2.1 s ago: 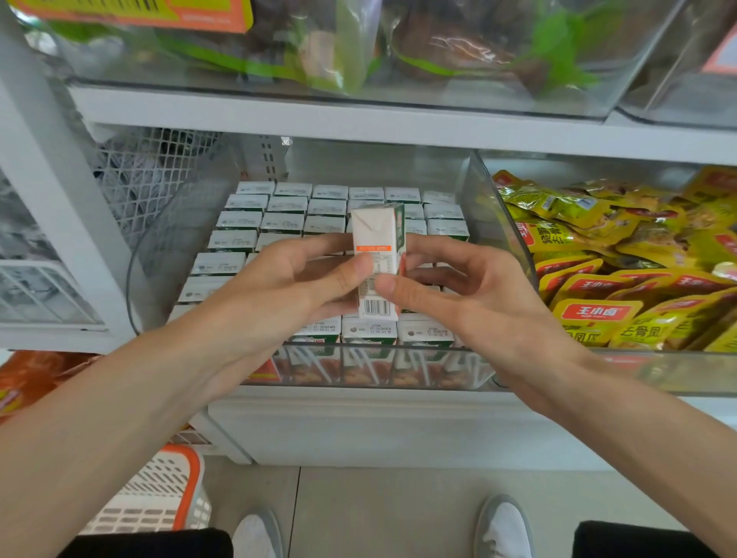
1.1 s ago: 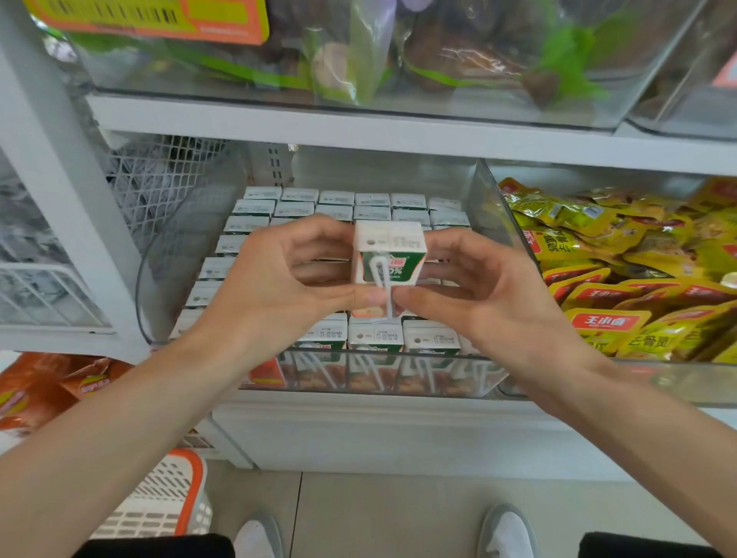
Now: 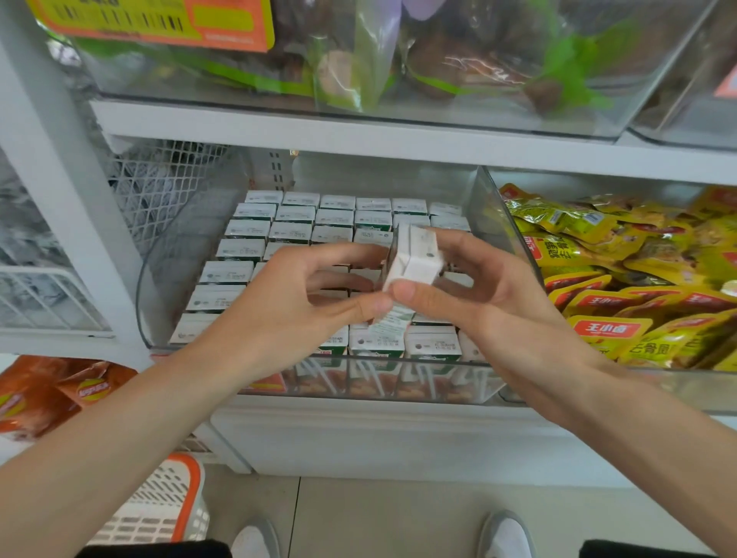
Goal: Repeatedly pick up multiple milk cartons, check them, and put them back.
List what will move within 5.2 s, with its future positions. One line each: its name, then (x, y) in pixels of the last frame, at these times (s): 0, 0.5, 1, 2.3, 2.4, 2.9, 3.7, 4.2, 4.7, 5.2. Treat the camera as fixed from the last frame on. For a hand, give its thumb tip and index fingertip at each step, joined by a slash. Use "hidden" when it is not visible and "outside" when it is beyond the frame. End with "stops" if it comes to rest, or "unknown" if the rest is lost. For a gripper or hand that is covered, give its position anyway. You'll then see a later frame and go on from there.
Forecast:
small green and white drink carton with apple picture: (405, 280) (406, 270) (413, 265) (470, 235) (471, 234) (474, 236) (466, 251) (461, 259) hidden hidden
small green and white drink carton with apple picture: hidden hidden hidden (418, 259) (418, 259) (418, 259) (418, 259) (421, 239) (393, 268) (392, 273)
left hand: (396, 309)/(395, 252) (400, 295)/(404, 265) (383, 261)/(409, 236) (389, 301)/(402, 270) (391, 300)/(403, 271) (383, 294)/(399, 275) (376, 287)/(396, 271) (366, 284)/(387, 266) (380, 265)/(390, 233) (360, 261)/(378, 250)
right hand: (400, 293)/(401, 245) (412, 272)/(417, 218) (437, 237)/(407, 252) (461, 228)/(459, 186) (460, 228)/(461, 186) (454, 232)/(455, 195) (416, 258)/(411, 243) (418, 235)/(421, 214) (410, 239)/(405, 217) (421, 267)/(421, 265)

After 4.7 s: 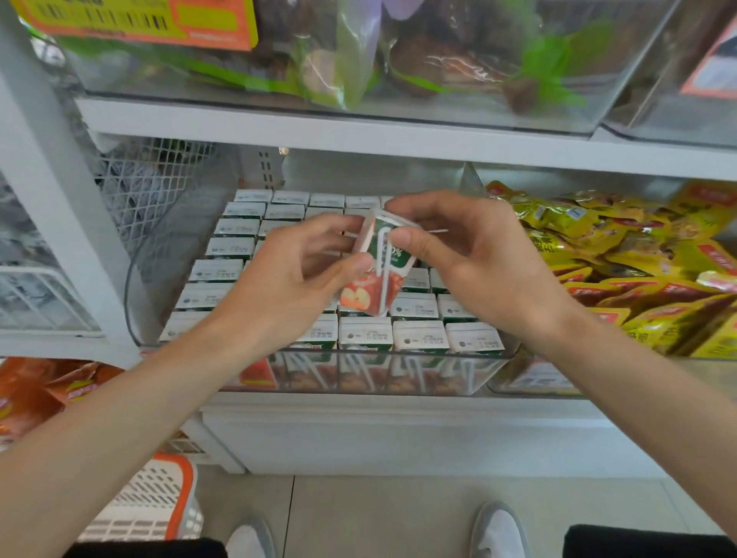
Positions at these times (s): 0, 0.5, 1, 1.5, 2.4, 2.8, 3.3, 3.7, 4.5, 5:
small green and white drink carton with apple picture: (379, 262) (378, 267) (375, 274) (379, 260) (382, 272) (374, 266) (356, 259) (379, 268) (378, 265) (412, 221)
left hand: (367, 260)/(376, 228) (347, 256)/(365, 246) (374, 278)/(388, 257) (358, 279)/(364, 252) (367, 279)/(366, 238) (371, 281)/(367, 244) (364, 286)/(353, 240) (370, 270)/(339, 178) (369, 274)/(364, 214) (352, 282)/(351, 225)
right hand: (397, 234)/(391, 212) (407, 262)/(407, 260) (395, 251)/(375, 251) (413, 252)/(401, 255) (408, 249)/(391, 258) (401, 259)/(381, 249) (390, 300)/(382, 240) (409, 247)/(400, 230) (403, 246)/(403, 221) (401, 228)/(408, 185)

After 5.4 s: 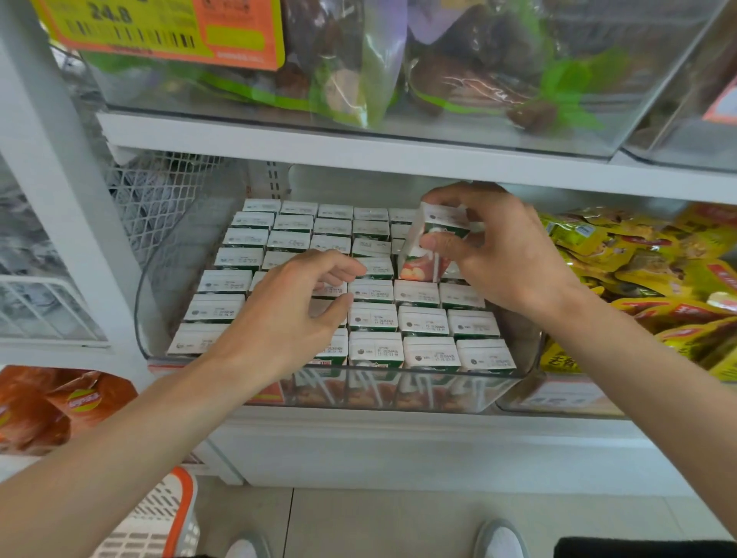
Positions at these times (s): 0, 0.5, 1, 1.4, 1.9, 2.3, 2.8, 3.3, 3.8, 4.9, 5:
small green and white drink carton with apple picture: (431, 243) (412, 266) hidden hidden hidden hidden hidden hidden hidden hidden hidden
small green and white drink carton with apple picture: (374, 266) (374, 266) (374, 266) (369, 266) (376, 241) (388, 272) (396, 275) (387, 274) (383, 272) (384, 273) (388, 268)
left hand: (349, 295)/(367, 270) (342, 290)/(363, 269) (319, 281)/(342, 265) (315, 280)/(337, 262) (358, 282)/(347, 211) (387, 285)/(388, 249) (370, 277)/(386, 245) (369, 263)/(382, 262) (365, 284)/(367, 263) (374, 279)/(367, 263) (365, 278)/(363, 267)
right hand: (424, 234)/(427, 197) (398, 261)/(392, 245) (366, 272)/(358, 250) (368, 270)/(367, 259) (385, 245)/(375, 211) (410, 289)/(420, 244) (427, 279)/(420, 276) (405, 290)/(410, 262) (417, 285)/(411, 276) (403, 289)/(397, 262) (414, 281)/(409, 263)

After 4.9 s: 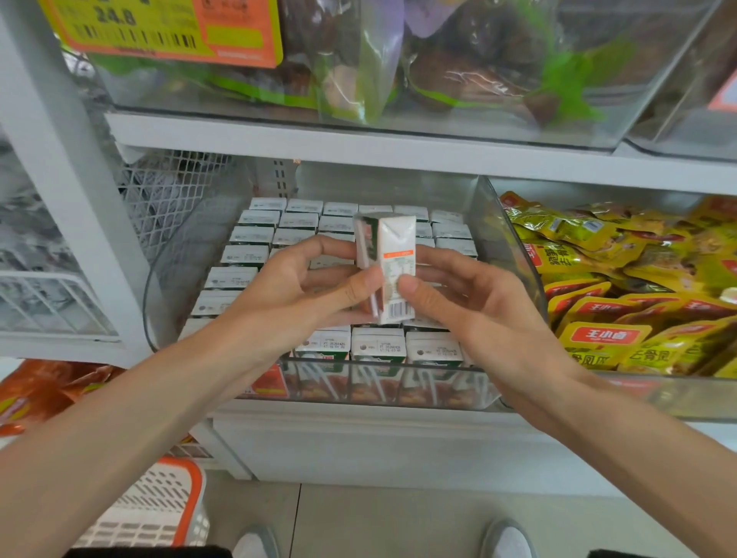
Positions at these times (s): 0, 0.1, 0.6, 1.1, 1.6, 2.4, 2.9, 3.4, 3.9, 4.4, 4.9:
small green and white drink carton with apple picture: (386, 268) (389, 263) (395, 262) (399, 261) (399, 274) (403, 256) (392, 233) (377, 255) hidden hidden hidden
small green and white drink carton with apple picture: hidden hidden hidden hidden hidden hidden hidden (331, 261) (331, 261) (329, 253) (349, 260)
left hand: (374, 274)/(369, 259) (366, 273)/(365, 263) (372, 274)/(377, 247) (376, 293)/(377, 237) (363, 257)/(380, 219) (392, 297)/(384, 220) (337, 280)/(335, 231) (315, 289)/(321, 268) (282, 278)/(292, 266) (278, 277)/(288, 262) (334, 274)/(345, 246)
right hand: (404, 285)/(399, 257) (416, 277)/(412, 259) (418, 271)/(404, 251) (412, 297)/(419, 255) (422, 264)/(409, 245) (403, 263)/(426, 209) (384, 245)/(399, 200) (374, 269)/(369, 240) (330, 261)/(336, 253) (333, 257)/(338, 245) (365, 256)/(368, 217)

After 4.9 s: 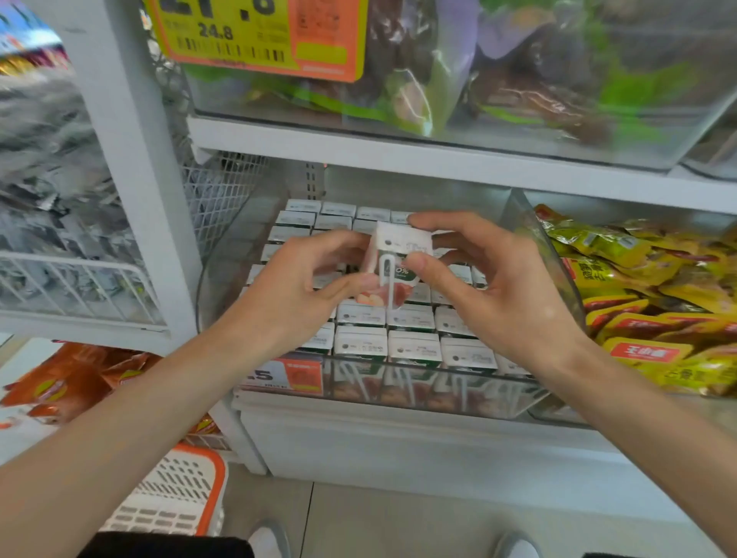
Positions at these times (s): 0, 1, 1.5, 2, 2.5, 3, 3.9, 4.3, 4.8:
small green and white drink carton with apple picture: (394, 265) (425, 285) (404, 273) (416, 269) (411, 278) (402, 277) (420, 284) (428, 275) (416, 268)
left hand: (377, 278)/(387, 251) (415, 293)/(427, 265) (382, 284)/(387, 261) (379, 277)/(387, 257) (402, 291)/(413, 261) (414, 317)/(382, 257) (419, 309)/(413, 264) (432, 296)/(428, 232) (401, 301)/(398, 258)
right hand: (411, 262)/(414, 224) (430, 282)/(416, 258) (456, 263)/(429, 268) (444, 283)/(440, 272) (420, 308)/(425, 268) (398, 325)/(413, 267) (445, 262)/(425, 273) (446, 270)/(435, 262) (420, 303)/(423, 255)

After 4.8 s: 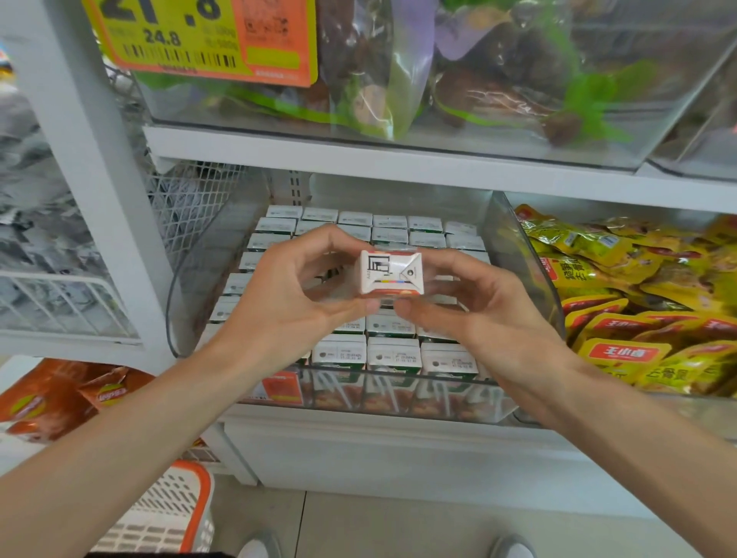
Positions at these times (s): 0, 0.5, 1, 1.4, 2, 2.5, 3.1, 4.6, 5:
small green and white drink carton with apple picture: (391, 274) (399, 287) (365, 272) (357, 244) (350, 261) hidden hidden hidden hidden
small green and white drink carton with peach picture: hidden hidden hidden (303, 267) (303, 267) (303, 267) (302, 266) (395, 274) (377, 274)
left hand: (378, 307)/(373, 264) (381, 318)/(388, 259) (366, 290)/(357, 227) (327, 283)/(311, 226) (296, 281)/(299, 257) (292, 286)/(297, 267) (286, 279)/(293, 262) (358, 274)/(384, 251) (363, 276)/(392, 273)
right hand: (397, 309)/(399, 260) (419, 261)/(396, 255) (382, 303)/(387, 246) (365, 250)/(362, 208) (356, 273)/(344, 245) (300, 272)/(305, 255) (306, 272)/(311, 254) (427, 289)/(424, 279) (400, 290)/(392, 280)

